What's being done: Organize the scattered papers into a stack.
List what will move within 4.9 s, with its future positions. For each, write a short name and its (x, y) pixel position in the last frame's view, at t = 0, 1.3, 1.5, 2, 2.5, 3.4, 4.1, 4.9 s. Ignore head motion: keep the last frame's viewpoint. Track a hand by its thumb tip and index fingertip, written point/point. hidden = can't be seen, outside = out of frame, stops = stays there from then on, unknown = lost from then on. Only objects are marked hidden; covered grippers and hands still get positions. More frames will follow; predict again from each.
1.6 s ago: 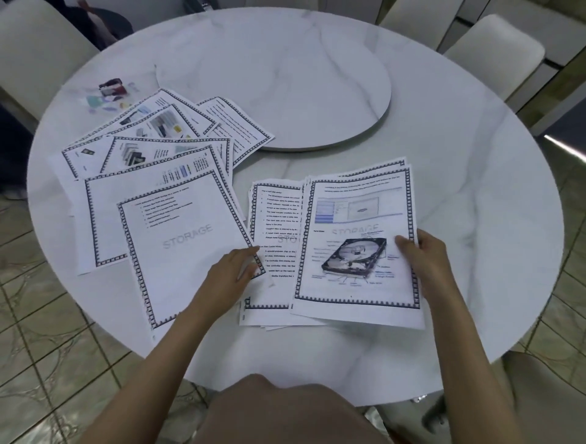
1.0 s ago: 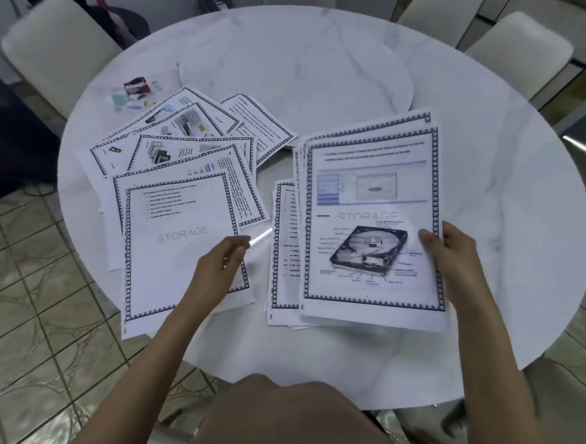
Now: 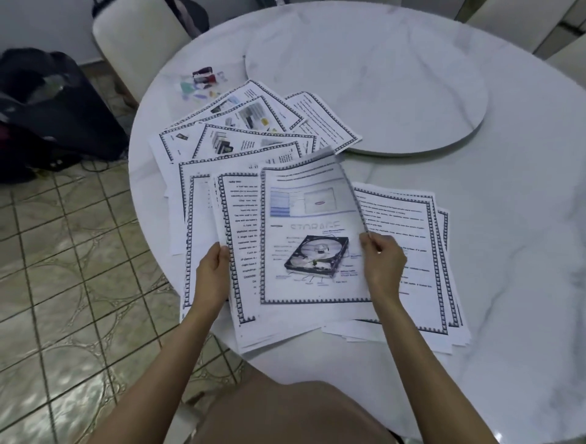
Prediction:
sheet with hard disk diagram: (316, 238) (434, 280) (434, 280) (434, 280) (434, 280) hidden hidden hidden
sheet with hard disk text paragraphs: (245, 252) (279, 215) (298, 221) (323, 222) (320, 243) (404, 253) (405, 260) (434, 277)
sheet with storage terms table: hidden hidden hidden hidden hidden (274, 249) (274, 214) (329, 246)
left hand: (225, 244)/(237, 258) (204, 207)/(217, 205) (221, 207)/(237, 207) (232, 212)/(248, 215) (230, 224)/(256, 224) (213, 237)/(216, 234) (200, 209)/(211, 210) (235, 221)/(250, 227)
right hand: (364, 232)/(358, 240) (352, 226)/(354, 225) (357, 232)/(360, 238) (387, 232)/(387, 228) (382, 239)/(380, 235) (468, 267)/(467, 262) (461, 275)/(464, 268) (378, 234)/(382, 238)

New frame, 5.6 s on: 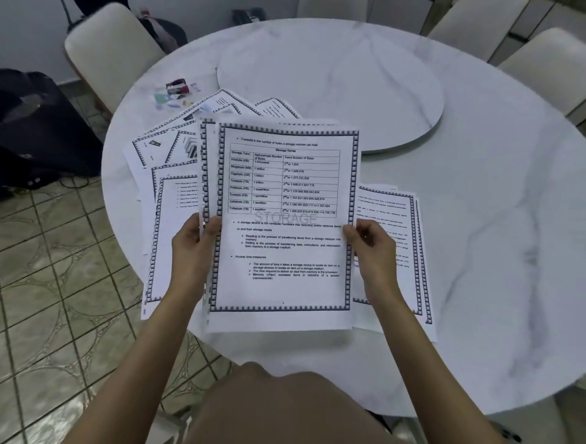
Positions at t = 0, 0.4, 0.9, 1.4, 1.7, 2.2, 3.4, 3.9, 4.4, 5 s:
sheet with storage terms table: (285, 222) (348, 213) (371, 248) (380, 247) (380, 247) hidden hidden hidden hidden hidden
paper stack with bulleted STORAGE text page: hidden (238, 209) (241, 204) (247, 198) (272, 209) (359, 226) (349, 249) (366, 266) (424, 167) (393, 196)
left hand: (215, 214)/(222, 212) (194, 207)/(206, 211) (179, 206)/(187, 222) (187, 199)/(197, 210) (208, 208)/(218, 216) (238, 232)/(250, 227) (318, 232)/(286, 217) (330, 247)/(328, 241) (356, 170)/(343, 146) (330, 212)/(332, 200)
right hand: (345, 225)/(350, 233) (403, 218)/(403, 218) (424, 247)/(426, 246) (382, 218)/(382, 209) (336, 215)/(331, 222) (410, 229)/(404, 238) (394, 243)/(397, 245) (402, 254)/(397, 249) (482, 189)/(491, 190) (442, 222)/(441, 219)

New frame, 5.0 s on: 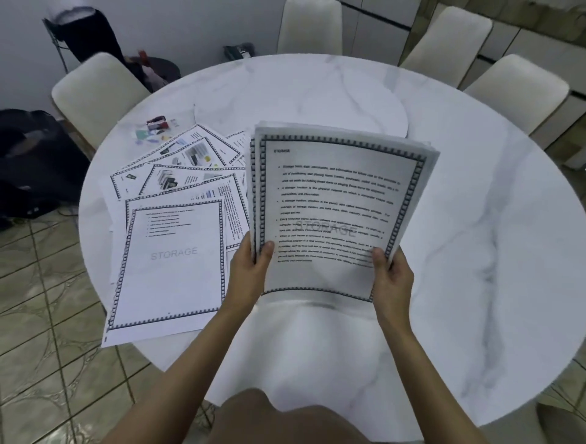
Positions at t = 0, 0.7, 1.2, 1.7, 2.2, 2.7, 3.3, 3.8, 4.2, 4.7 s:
paper stack with bulleted STORAGE text page: (330, 224) (348, 234) (337, 233) (345, 231) (379, 217) (347, 259) (324, 290) (336, 242) (342, 223) (346, 217)
mostly blank sheet with short list: (172, 264) (178, 263) (177, 262) (177, 247) (213, 203) (272, 255) hidden hidden hidden hidden
left hand: (272, 241)/(275, 229) (127, 277)/(119, 271) (136, 277)/(110, 273) (124, 256)/(121, 245) (163, 220)/(162, 210) (264, 260)/(266, 254) (279, 279)/(280, 267) (282, 248)/(281, 228) (289, 239)/(284, 219) (287, 240)/(283, 222)
right hand: (377, 247)/(373, 245) (392, 254)/(386, 262) (381, 252)/(387, 272) (390, 249)/(396, 271) (432, 237)/(425, 237) (392, 269)/(386, 264) (367, 296)/(365, 291) (381, 249)/(377, 247) (386, 242)/(382, 236) (387, 246)/(383, 238)

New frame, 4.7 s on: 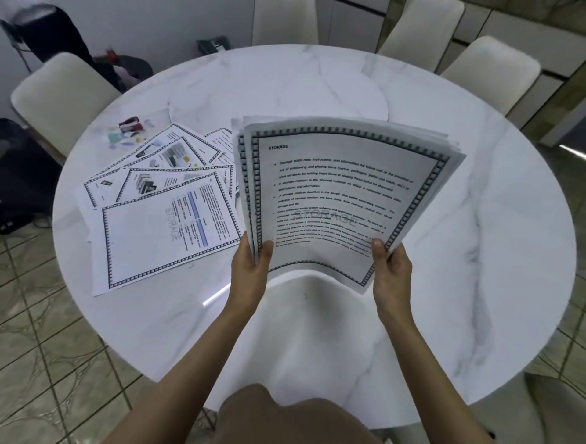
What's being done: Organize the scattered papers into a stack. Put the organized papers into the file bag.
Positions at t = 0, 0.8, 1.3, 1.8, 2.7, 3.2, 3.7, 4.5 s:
paper stack with bulleted STORAGE text page: (330, 211) (332, 224) (333, 227) (339, 229) (441, 222) (431, 236) (437, 231) (437, 231)
left hand: (272, 238)/(267, 219) (278, 228)/(272, 216) (279, 248)/(276, 232) (284, 269)/(285, 254) (414, 242)/(412, 245) (420, 259)/(405, 248) (313, 264)/(319, 252) (142, 225)/(147, 217)
right hand: (374, 236)/(369, 229) (383, 228)/(382, 219) (369, 245)/(369, 237) (374, 264)/(373, 257) (504, 228)/(497, 234) (488, 239)/(487, 233) (398, 237)/(396, 229) (237, 238)/(239, 231)

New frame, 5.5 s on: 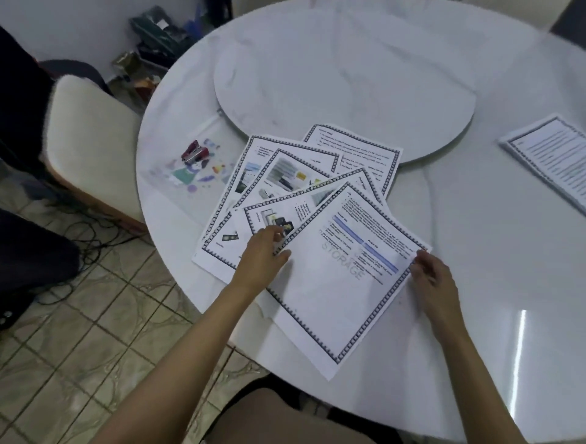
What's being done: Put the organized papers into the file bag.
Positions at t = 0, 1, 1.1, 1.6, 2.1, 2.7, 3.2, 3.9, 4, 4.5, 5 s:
sheet with blue-header table: (337, 270) (371, 241) (377, 233) (383, 246) (375, 252) (359, 240) (354, 244) (407, 255) (413, 258) (453, 254) (490, 255)
sheet with tape and stripe card pictures: (298, 211) (298, 211) (298, 211) (298, 211) (298, 211) (298, 211) (286, 243) (311, 240) (316, 244) (337, 225) (344, 224)
left hand: (289, 249)/(283, 228) (317, 233)/(325, 229) (322, 228)/(321, 245) (326, 239)/(328, 239) (325, 246)/(335, 245) (316, 223)/(316, 218) (285, 219)/(279, 195) (301, 222)/(281, 198) (297, 219)/(284, 203) (297, 219)/(291, 209) (293, 230)/(300, 230)
right hand: (414, 264)/(416, 250) (432, 273)/(425, 268) (438, 272)/(431, 275) (458, 280)/(446, 283) (444, 272)/(433, 271) (425, 272)/(413, 270) (411, 258)/(406, 263) (465, 272)/(465, 288) (474, 276)/(472, 292) (518, 281)/(507, 281) (556, 289)/(551, 291)

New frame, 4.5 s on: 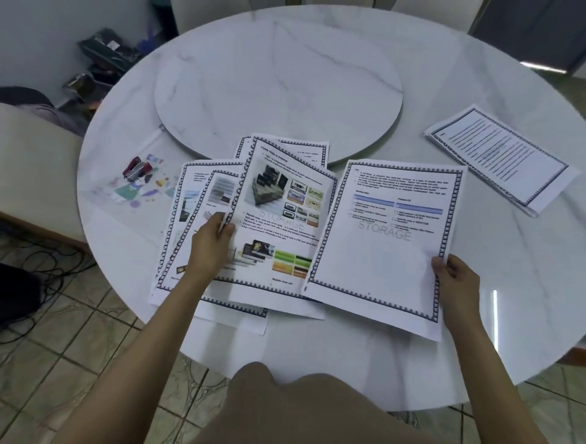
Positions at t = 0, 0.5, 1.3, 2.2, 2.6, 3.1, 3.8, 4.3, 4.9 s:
sheet with blue-header table: (385, 240) (414, 237) (447, 223) (347, 266) (351, 255) (339, 252) (358, 250) (370, 245) (449, 224)
sheet with tape and stripe card pictures: (277, 224) (281, 224) (289, 217) hidden hidden hidden hidden hidden hidden
sheet with smart card and microfilm pictures: (206, 238) (206, 238) (206, 238) (206, 238) (206, 238) (206, 238) (228, 245) (228, 243) (296, 229)
sheet with text and blue picture: (190, 200) (190, 200) (190, 200) (190, 200) (190, 200) (190, 200) (190, 200) (190, 200) (252, 181)
left hand: (231, 223)/(228, 214) (225, 233)/(232, 233) (233, 233)/(241, 224) (298, 264)/(295, 258) (301, 259)/(307, 246) (277, 249)/(284, 245) (188, 238)/(177, 228) (187, 221)/(188, 216) (237, 216)/(240, 212)
right hand: (435, 256)/(427, 258) (465, 259)/(460, 262) (503, 252)/(497, 257) (397, 269)/(392, 277) (410, 260)/(411, 252) (390, 254)/(382, 247) (405, 257)/(396, 254) (418, 256)/(412, 249) (507, 247)/(504, 243)

